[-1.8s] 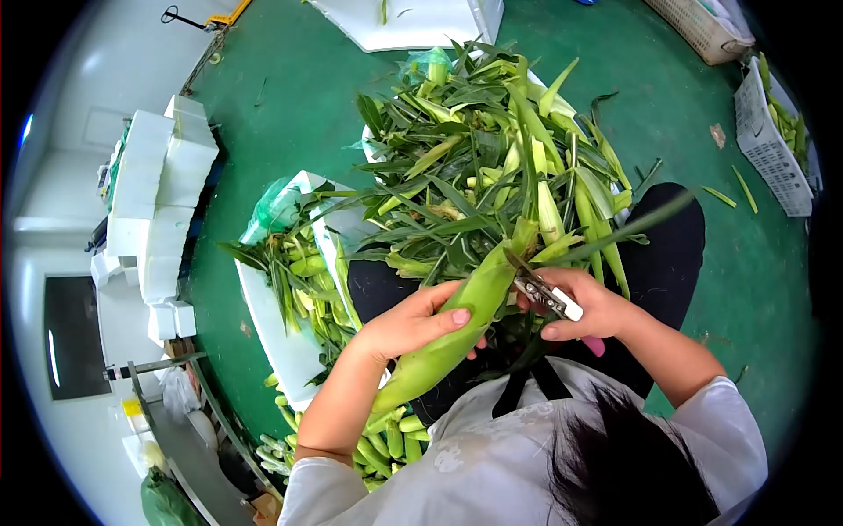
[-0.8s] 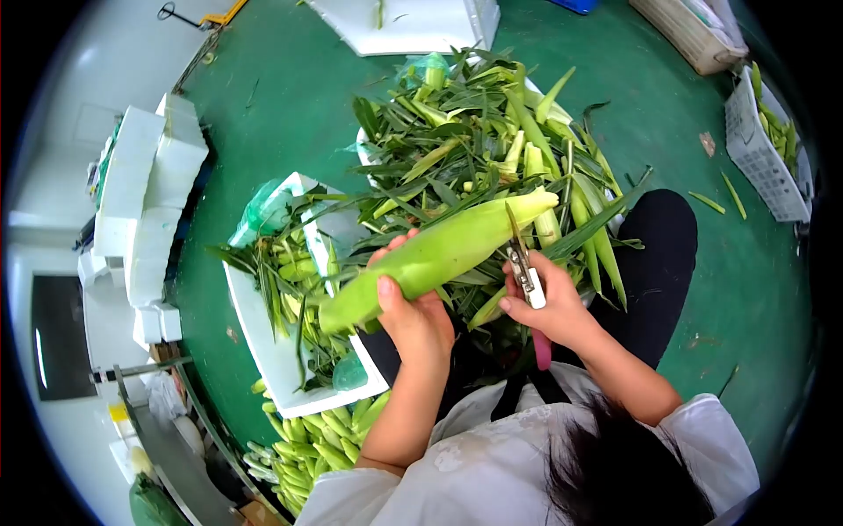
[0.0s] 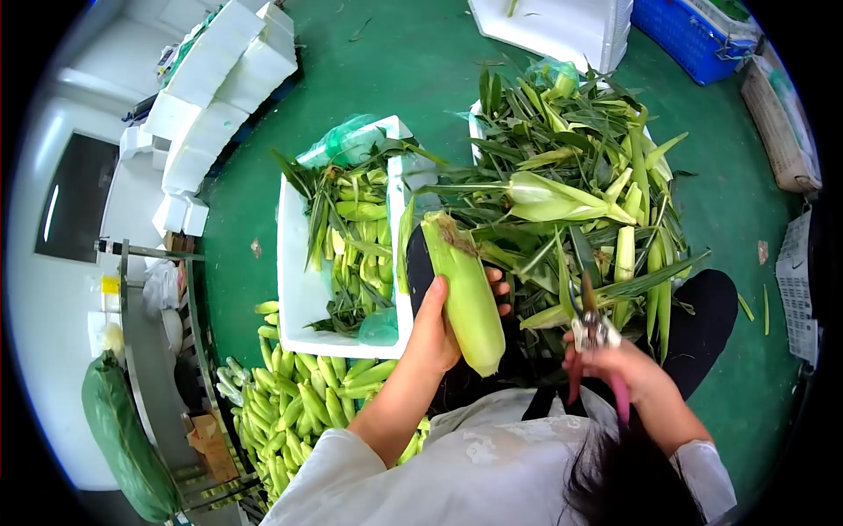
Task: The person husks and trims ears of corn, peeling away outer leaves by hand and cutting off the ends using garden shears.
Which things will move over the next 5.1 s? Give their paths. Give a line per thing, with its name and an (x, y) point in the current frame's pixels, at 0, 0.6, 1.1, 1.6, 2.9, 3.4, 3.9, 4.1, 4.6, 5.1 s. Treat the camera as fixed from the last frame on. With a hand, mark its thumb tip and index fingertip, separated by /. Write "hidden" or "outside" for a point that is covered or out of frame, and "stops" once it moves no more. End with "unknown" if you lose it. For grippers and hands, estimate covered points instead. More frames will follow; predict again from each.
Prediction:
pink-handled garden shears: (593, 335) (620, 295) (663, 276) (622, 291) hidden (588, 345) (568, 287) (618, 299) (642, 310) (621, 329)
ear of corn: (466, 295) (537, 329) (540, 306) (565, 308) hidden hidden hidden hidden hidden hidden
ear of corn: hidden hidden hidden hidden hidden (389, 256) (506, 263) (561, 265) (572, 273) (567, 264)
left hand: (433, 275)/(483, 265) (528, 327)/(552, 313) (560, 340)/(550, 280) (547, 327)/(567, 276) (291, 353)/(292, 347) (404, 272)/(404, 267) (499, 306)/(481, 249) (545, 316)/(541, 261) (576, 313)/(625, 274) (550, 226)/(571, 230)
right hand: (589, 353)/(574, 333) (600, 318)/(592, 302) (637, 288)/(652, 252) (598, 320)/(601, 295) (556, 360)/(552, 341) (574, 364)/(566, 341) (551, 319)/(567, 246) (604, 325)/(616, 292) (622, 344)/(637, 294) (603, 335)/(622, 309)

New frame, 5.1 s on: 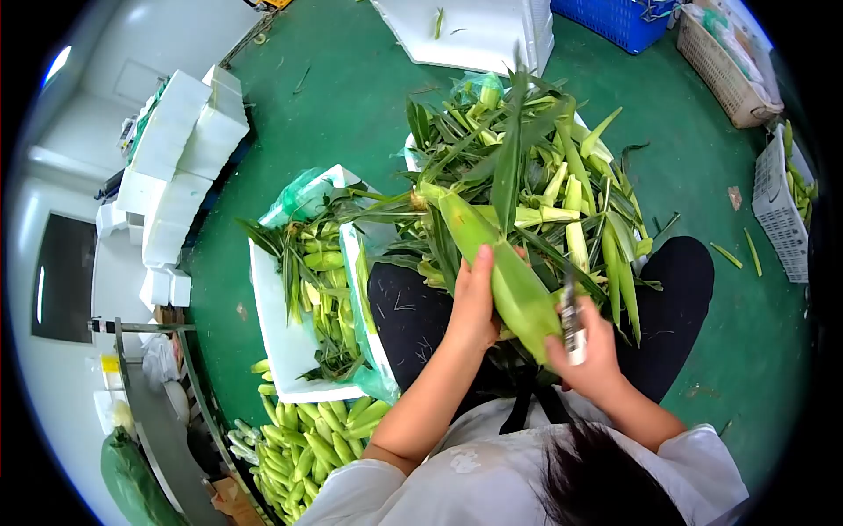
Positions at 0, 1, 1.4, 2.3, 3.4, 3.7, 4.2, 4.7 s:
pink-handled garden shears: (572, 326) (577, 318) (589, 375) (559, 250) (519, 176) (570, 176) (576, 350) (529, 317)
ear of corn: (503, 276) (501, 318) (526, 364) hidden hidden hidden hidden hidden
ear of corn: hidden hidden hidden hidden (292, 262) (325, 262) (293, 318) (444, 312)
left hand: (475, 245)/(504, 242) (488, 362)/(495, 295) (494, 392)/(539, 270) (293, 423)/(299, 409) (441, 200)/(417, 185) (334, 256)/(338, 268) (280, 325)/(310, 307) (471, 325)/(451, 283)
right hand: (554, 335)/(569, 306) (565, 355)/(553, 335) (571, 409)/(553, 354) (541, 249)/(563, 229) (517, 191)/(520, 150) (545, 207)/(559, 150) (563, 380)/(544, 345) (517, 362)/(523, 282)

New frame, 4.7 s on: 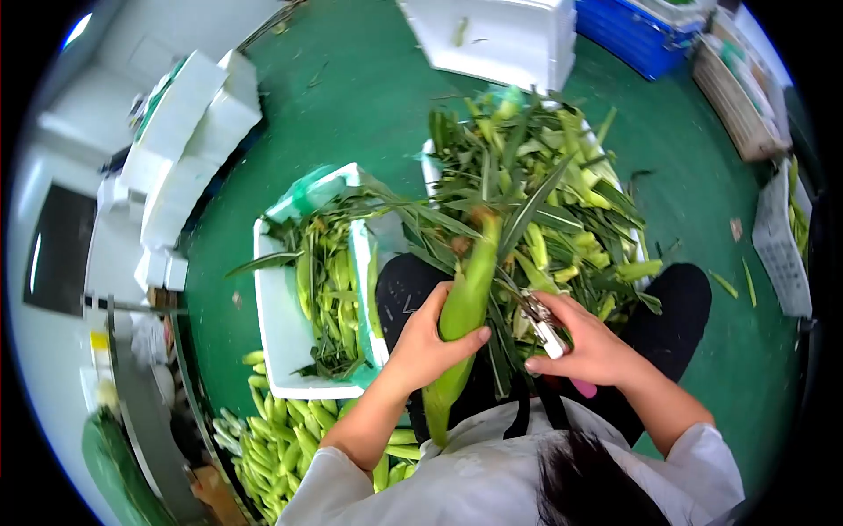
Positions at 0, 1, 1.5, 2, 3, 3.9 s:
pink-handled garden shears: (544, 330) (562, 313) (582, 312) (573, 320) (586, 266) (667, 188)
ear of corn: (462, 320) (494, 274) (418, 358) (366, 343) (481, 330) (402, 324)
left hand: (489, 334)/(471, 291) (425, 278)/(445, 257) (388, 290)/(444, 279) (326, 345)/(365, 310) (455, 340)/(497, 314) (373, 316)/(406, 290)
right hand: (530, 372)/(539, 296) (536, 335)/(557, 288) (603, 352)/(550, 332) (571, 322)/(554, 320) (565, 290)/(571, 242) (622, 212)/(634, 175)

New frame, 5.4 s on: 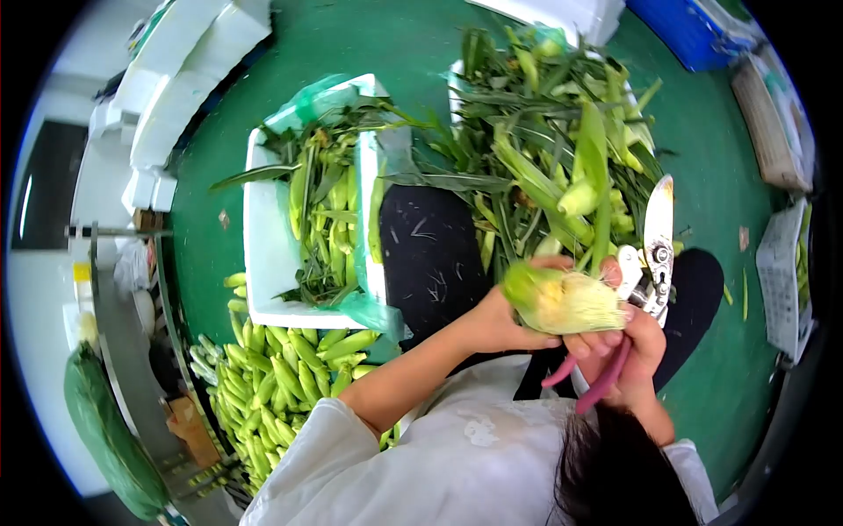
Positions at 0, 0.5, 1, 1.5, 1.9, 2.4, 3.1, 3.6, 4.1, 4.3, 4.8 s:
pink-handled garden shears: (645, 283) (501, 302) (576, 311) (554, 296) (531, 267) (614, 305) (645, 303) (645, 356) (654, 301) (609, 318) (583, 319)
ear of corn: (551, 299) (253, 433) hidden hidden hidden hidden hidden hidden hidden hidden hidden
ear of corn: hidden hidden (290, 192) (298, 203) (409, 232) (523, 294) (576, 292) (579, 307) (551, 172) (562, 142) (512, 208)
left hand: (550, 341)/(559, 275) (271, 430)/(273, 436) (275, 216)/(270, 212) (297, 195)/(306, 194) (412, 259)/(435, 238) (504, 301)/(514, 294) (548, 303)/(561, 278) (546, 299)/(561, 313) (539, 138)/(526, 132) (554, 123)/(509, 96) (457, 156)/(503, 160)
right hand: (620, 302)/(603, 275) (500, 339)/(494, 311) (570, 330)/(560, 309) (535, 327)/(534, 292) (514, 317)/(517, 228) (598, 339)/(592, 281) (629, 343)/(626, 318) (625, 399)/(601, 328) (651, 309)/(629, 287) (605, 339)/(579, 299) (576, 353)/(561, 325)

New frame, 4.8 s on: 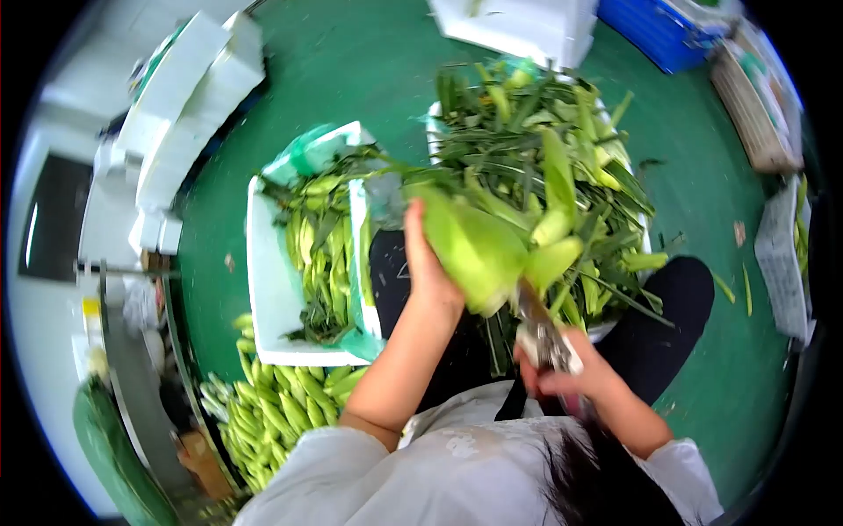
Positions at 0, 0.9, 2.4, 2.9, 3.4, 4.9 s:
pink-handled garden shears: (548, 345) (510, 244) (517, 332) (573, 281) (603, 323) (571, 216)
ear of corn: (472, 250) (370, 320) hidden hidden hidden hidden
ear of corn: hidden hidden (295, 306) (497, 243) (503, 280) (383, 326)
left hand: (422, 206)/(467, 203) (357, 330)/(388, 292) (273, 319)/(310, 287) (486, 308)/(468, 227) (496, 327)/(497, 255) (354, 293)/(413, 277)
right hand: (541, 376)/(529, 351) (481, 258)/(493, 233) (509, 378)/(496, 330) (545, 323)/(569, 253) (587, 365)/(574, 329) (594, 212)/(549, 227)

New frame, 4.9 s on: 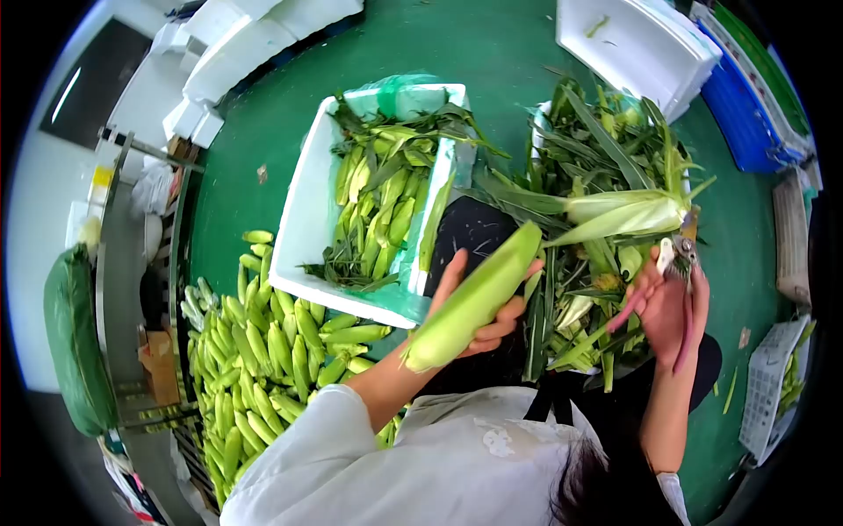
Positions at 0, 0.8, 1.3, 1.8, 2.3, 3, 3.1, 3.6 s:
pink-handled garden shears: (676, 263) (569, 331) (580, 326) (592, 321) (649, 354) (665, 386) (659, 385) (616, 355)
ear of corn: hidden (382, 193) (375, 203) (526, 257) (581, 313) (707, 349) (701, 347) (608, 243)
left hand: (454, 252)/(524, 259) (364, 207)/(355, 199) (368, 213)/(376, 223) (531, 307)/(518, 242) (573, 351)/(589, 298) (695, 389)/(704, 310) (705, 368)/(705, 299) (571, 211)/(559, 180)
right hand: (694, 267)/(654, 264) (555, 343)/(554, 329) (568, 338)/(561, 324) (567, 354)/(590, 283) (630, 383)/(626, 355) (638, 384)/(669, 353) (631, 383)/(666, 354) (600, 373)/(597, 337)

